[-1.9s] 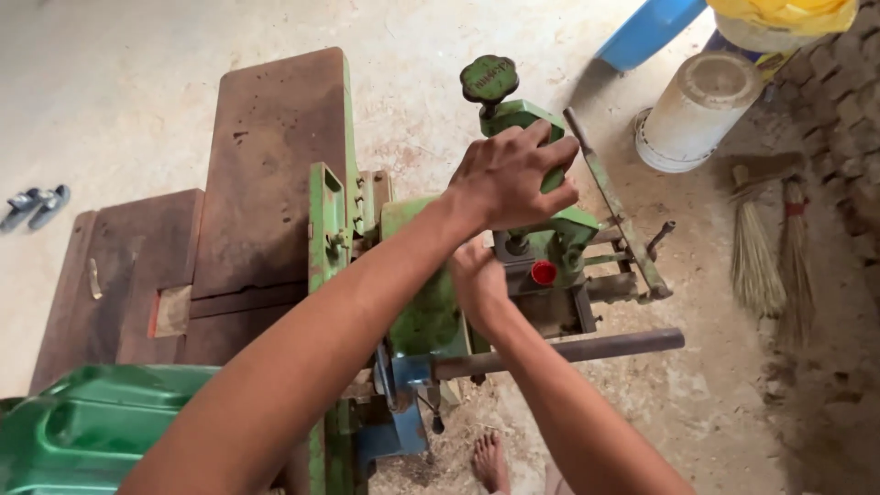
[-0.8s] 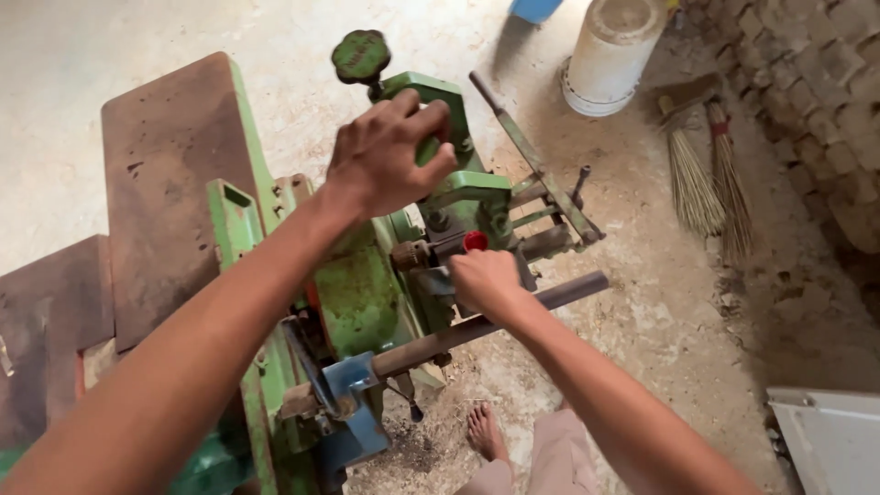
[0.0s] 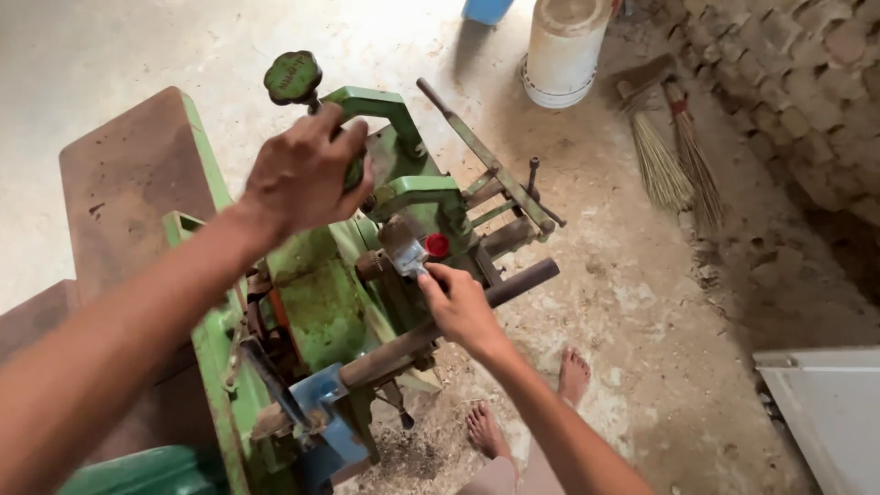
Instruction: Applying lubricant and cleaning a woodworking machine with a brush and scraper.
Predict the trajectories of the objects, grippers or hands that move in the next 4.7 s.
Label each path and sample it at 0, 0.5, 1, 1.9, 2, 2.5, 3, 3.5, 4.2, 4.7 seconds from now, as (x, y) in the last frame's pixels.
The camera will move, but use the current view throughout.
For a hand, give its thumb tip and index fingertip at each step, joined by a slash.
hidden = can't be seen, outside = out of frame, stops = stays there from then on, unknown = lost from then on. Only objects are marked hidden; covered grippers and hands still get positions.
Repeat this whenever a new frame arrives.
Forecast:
green scalloped clamp screw knob: (334, 162) (337, 168) (332, 160) (328, 153) (337, 166) (327, 171) (323, 168) (338, 170) (340, 175) (346, 180)
left hand: (369, 160)/(355, 134) (324, 208)/(369, 166) (340, 195)/(365, 172) (361, 178)/(338, 151) (366, 132)/(314, 180) (366, 147)/(317, 177) (364, 171)/(302, 203) (383, 158)/(319, 179) (367, 206)/(306, 151) (391, 178)/(337, 161)

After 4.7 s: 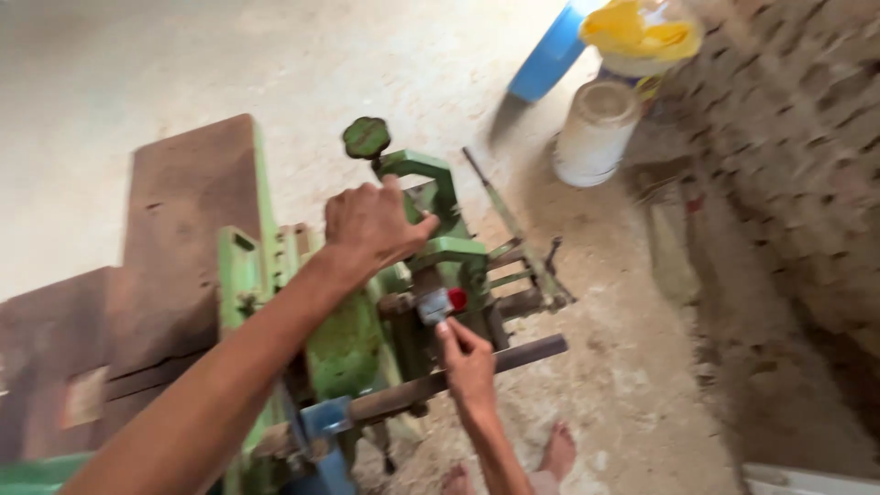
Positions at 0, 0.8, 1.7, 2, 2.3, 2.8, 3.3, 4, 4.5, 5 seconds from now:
left hand: (434, 222)/(387, 195) (378, 159)/(423, 173) (422, 157)/(431, 196) (334, 195)/(377, 187) (407, 148)/(433, 199) (372, 145)/(413, 160) (340, 191)/(373, 196) (375, 167)/(405, 175) (350, 177)/(386, 190) (413, 156)/(420, 188)
right hand: (447, 321)/(441, 323) (450, 326)/(457, 319) (444, 322)/(451, 316) (447, 323)/(453, 314) (444, 325)/(453, 317) (452, 320)/(460, 311) (448, 318)/(457, 309) (449, 321)/(455, 313) (449, 319)/(456, 312) (442, 323)/(449, 315)

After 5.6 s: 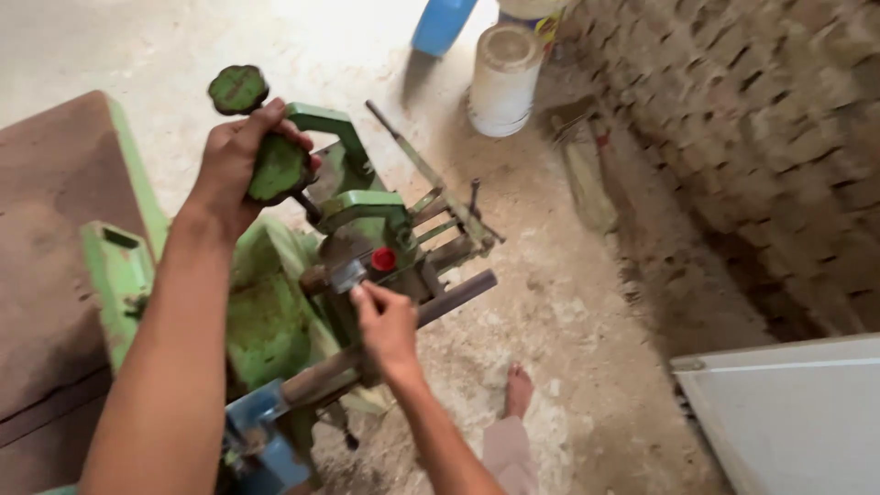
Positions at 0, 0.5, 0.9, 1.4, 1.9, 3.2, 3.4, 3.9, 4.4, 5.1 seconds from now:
small paintbrush with metal ferrule: (349, 275) (353, 271) (354, 274) (362, 267) (349, 274) (366, 269) (362, 273) (359, 274) (368, 263) (366, 264)
green scalloped clamp screw knob: (276, 166) (274, 165) (268, 173) (279, 167) (255, 163) (281, 167) (273, 171) (275, 172) (291, 158) (276, 155)
left hand: (277, 105)/(293, 135) (260, 112)/(270, 127) (272, 104)/(309, 138) (226, 103)/(294, 107) (203, 125)/(244, 116) (225, 96)/(289, 98) (280, 95)/(284, 141) (223, 84)/(292, 112) (218, 96)/(242, 89) (231, 113)/(228, 114)
right hand: (351, 290)/(354, 284) (357, 294)/(356, 291) (366, 286)/(372, 281) (367, 282)/(371, 277) (362, 286)/(365, 276) (366, 287)/(372, 281) (366, 287)/(372, 282) (369, 287)/(376, 280) (376, 286)/(387, 277) (379, 277)/(387, 268)

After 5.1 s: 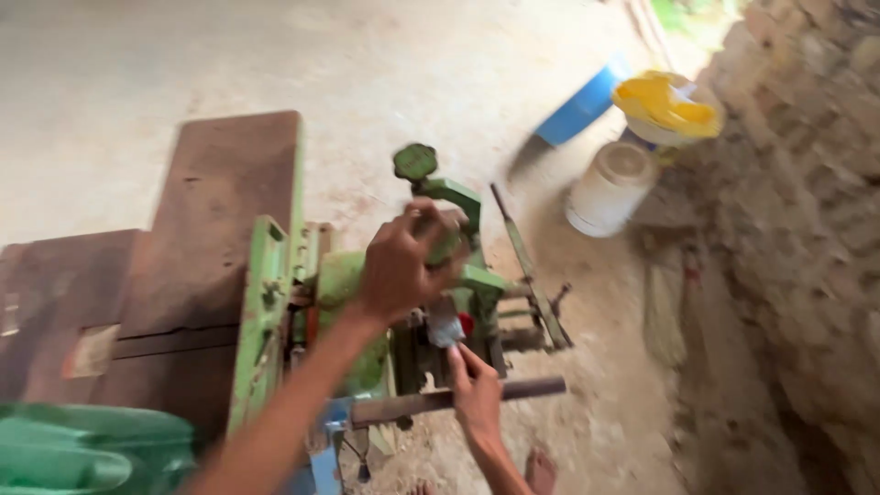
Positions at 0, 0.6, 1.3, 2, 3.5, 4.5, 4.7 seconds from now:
small paintbrush with metal ferrule: (445, 330) (462, 314) (466, 325) (457, 329) (448, 317) (391, 333) (456, 314)
green scalloped clamp screw knob: (435, 238) (441, 233) (439, 246) (423, 236) (417, 226) (432, 219) (426, 224)
left hand: (421, 202)/(411, 195) (475, 248)/(414, 235) (474, 229)/(417, 250) (456, 263)/(400, 236) (374, 255)/(471, 237) (475, 248)/(410, 227) (462, 250)/(400, 213)
right hand: (454, 346)/(460, 339) (475, 334)/(474, 327) (480, 340)/(480, 331) (464, 346)/(471, 332) (446, 338)/(455, 326) (391, 346)/(390, 351) (453, 330)/(444, 341)

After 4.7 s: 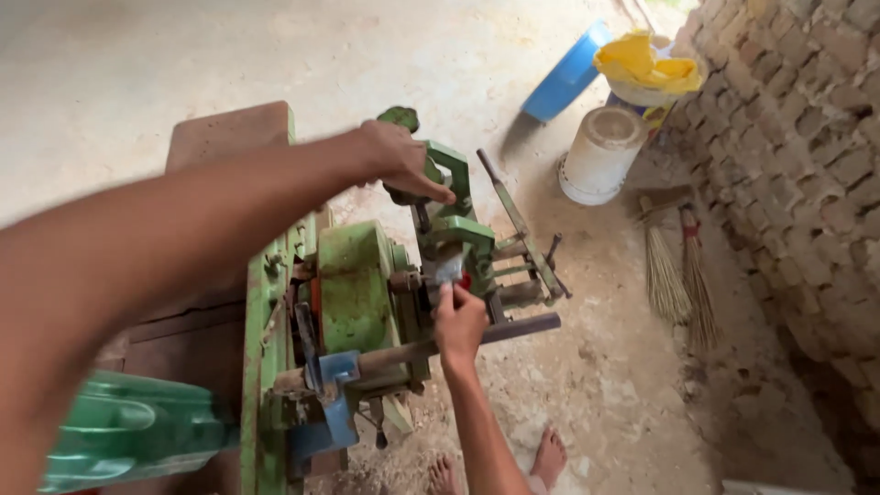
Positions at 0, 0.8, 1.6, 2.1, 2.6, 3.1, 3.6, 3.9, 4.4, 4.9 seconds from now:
small paintbrush with metal ferrule: (448, 269) (438, 278) (443, 278) (447, 281) (459, 285) (460, 270) (457, 257) (457, 249) (468, 269) (443, 282)
left hand: (445, 201)/(385, 174) (453, 177)/(377, 184) (410, 218)/(421, 177) (430, 215)/(410, 185) (386, 223)/(421, 162) (439, 175)/(376, 203) (410, 236)/(427, 175) (423, 232)/(449, 163) (445, 224)/(421, 168) (421, 233)/(448, 196)
right hand: (446, 284)/(439, 297) (441, 291)/(447, 288) (445, 294)/(450, 291) (448, 294)/(448, 293) (458, 298)/(459, 295) (469, 286)/(462, 284) (462, 271)/(462, 286) (470, 269)/(465, 288) (478, 282)/(476, 288) (445, 295)/(440, 321)

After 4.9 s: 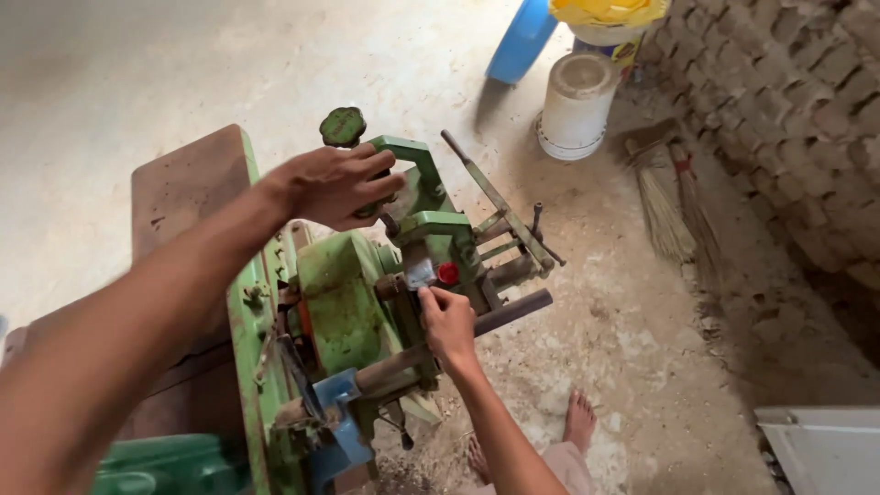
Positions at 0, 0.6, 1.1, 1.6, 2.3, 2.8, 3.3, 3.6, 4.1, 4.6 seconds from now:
small paintbrush with metal ferrule: (419, 274) (411, 276) (415, 264) (454, 247) (462, 234) (486, 253) (407, 164) (356, 233) (325, 242) (440, 161)
green scalloped clamp screw knob: (364, 194) (352, 190) (364, 177) (391, 164) (388, 189) (398, 175) (397, 158) (393, 142) (381, 126) (396, 131)
left hand: (382, 231)/(403, 186) (365, 221)/(389, 169) (398, 209)/(394, 135) (406, 150)/(362, 138) (412, 153)/(362, 158) (396, 138)/(363, 165) (377, 130)/(362, 159) (369, 130)/(362, 146) (375, 110)/(351, 125) (381, 100)/(366, 123)
right hand: (424, 286)/(424, 313) (414, 287)/(417, 298) (419, 276)/(422, 298) (463, 259)/(466, 274) (474, 238)/(489, 257) (516, 250)/(521, 247) (446, 150)/(417, 154) (391, 211)/(364, 225) (353, 219)/(342, 229) (495, 134)/(455, 144)

